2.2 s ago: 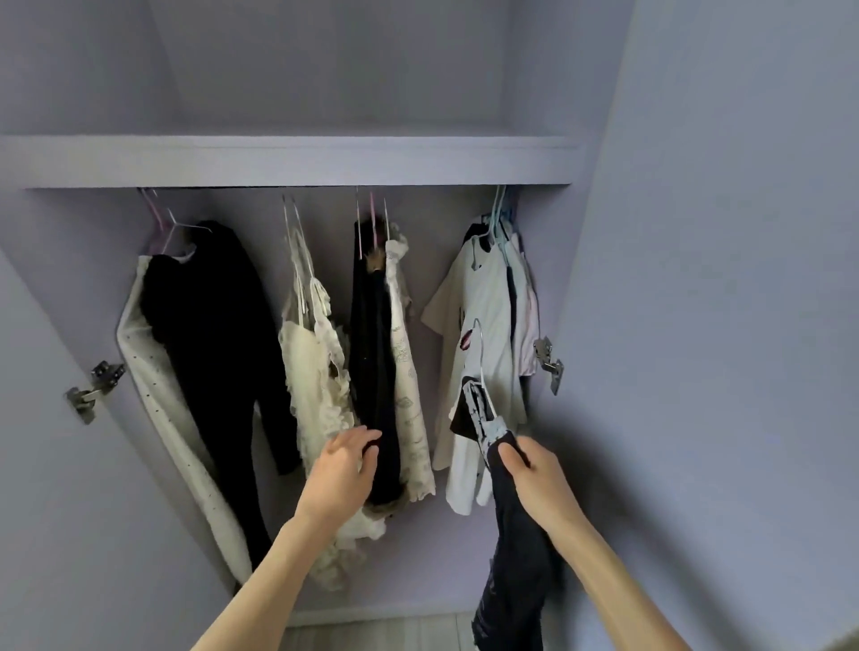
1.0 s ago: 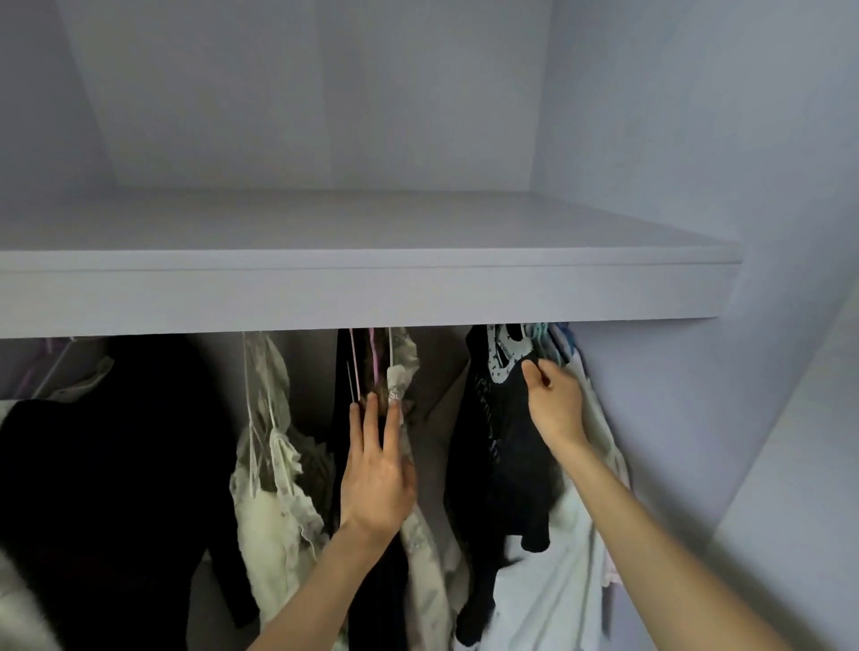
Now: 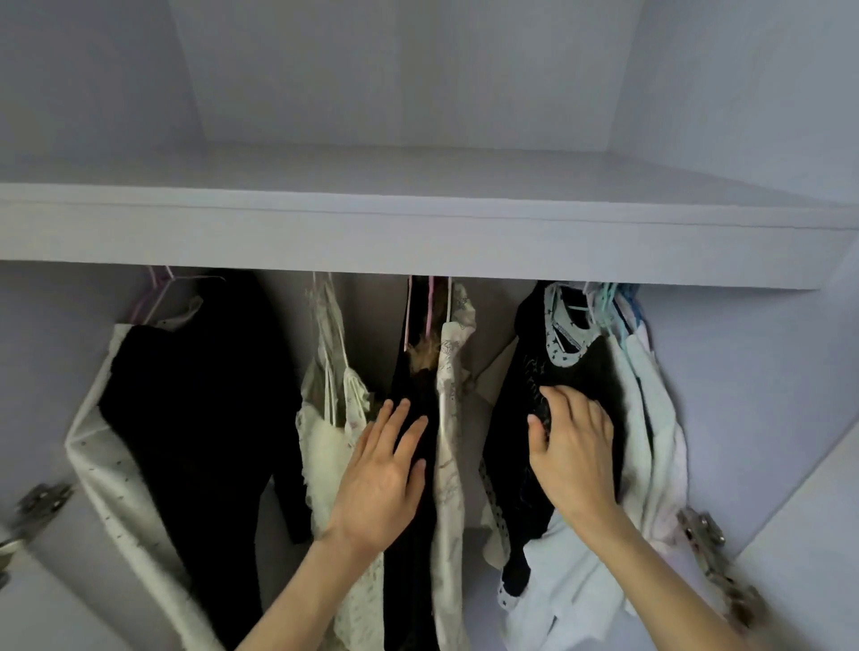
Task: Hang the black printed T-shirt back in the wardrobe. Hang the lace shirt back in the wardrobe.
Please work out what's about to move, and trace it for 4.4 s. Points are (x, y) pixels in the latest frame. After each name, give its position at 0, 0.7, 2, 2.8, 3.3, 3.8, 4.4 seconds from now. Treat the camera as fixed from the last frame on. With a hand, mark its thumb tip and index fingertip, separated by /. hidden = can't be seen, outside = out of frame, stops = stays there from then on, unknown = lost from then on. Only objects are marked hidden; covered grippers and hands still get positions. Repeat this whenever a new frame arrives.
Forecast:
left hand: (420, 459)/(420, 418) outside unknown
right hand: (538, 414)/(547, 397) outside unknown

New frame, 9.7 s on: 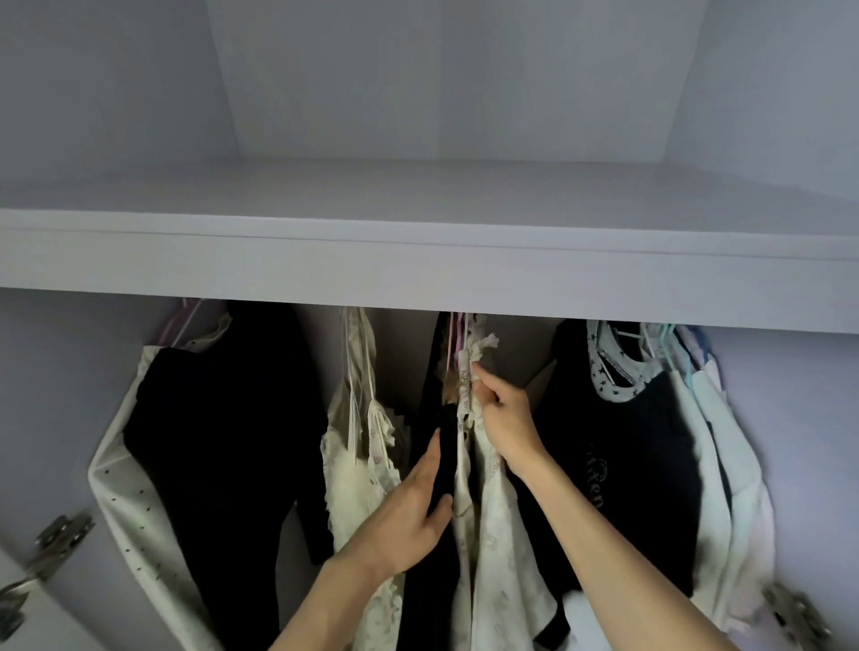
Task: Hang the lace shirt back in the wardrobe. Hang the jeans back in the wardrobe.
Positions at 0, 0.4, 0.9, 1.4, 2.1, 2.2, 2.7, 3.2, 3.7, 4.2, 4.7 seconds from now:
cream lace-collared shirt on pink hanger: (499, 517) (494, 574) stops
left hand: (453, 490)/(439, 423) (449, 509)/(434, 443) (309, 650)/(279, 554) unknown
right hand: (476, 386)/(469, 364) (471, 420)/(478, 386) (378, 554)/(376, 484) unknown

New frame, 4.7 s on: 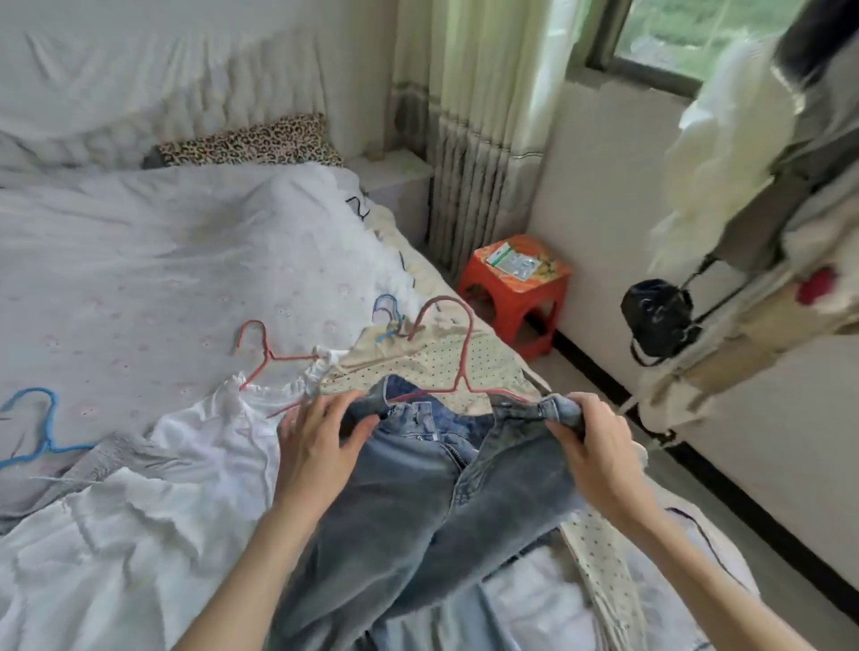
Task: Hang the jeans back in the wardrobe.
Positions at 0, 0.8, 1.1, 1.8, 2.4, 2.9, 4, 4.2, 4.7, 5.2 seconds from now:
blue jeans on red hanger: (429, 517) outside outside hidden hidden hidden hidden hidden hidden hidden

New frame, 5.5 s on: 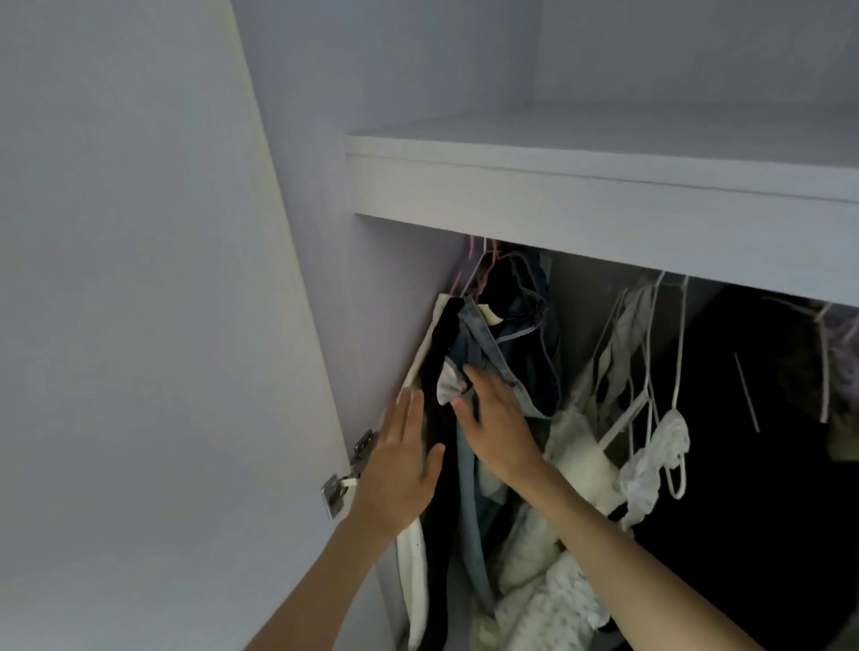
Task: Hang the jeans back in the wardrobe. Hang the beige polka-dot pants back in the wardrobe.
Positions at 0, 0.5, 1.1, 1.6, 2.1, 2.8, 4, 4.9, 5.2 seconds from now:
left hand: (443, 437)/(420, 386) outside unknown
right hand: (453, 398)/(466, 367) outside/(395, 593) unknown

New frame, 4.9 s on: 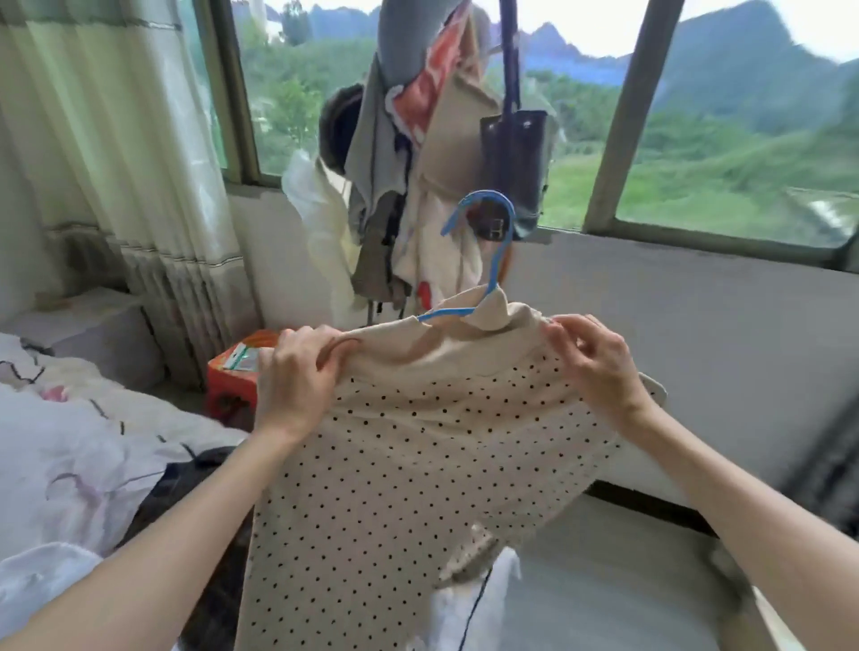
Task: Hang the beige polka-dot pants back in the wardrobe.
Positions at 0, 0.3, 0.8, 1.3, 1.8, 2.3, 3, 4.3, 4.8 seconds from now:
beige polka-dot pants on blue hanger: (429, 470) (706, 510) outside hidden hidden hidden hidden outside outside
left hand: (355, 339)/(340, 347) (647, 281)/(599, 297) outside outside outside outside outside outside outside
right hand: (542, 324)/(533, 324) outside unknown

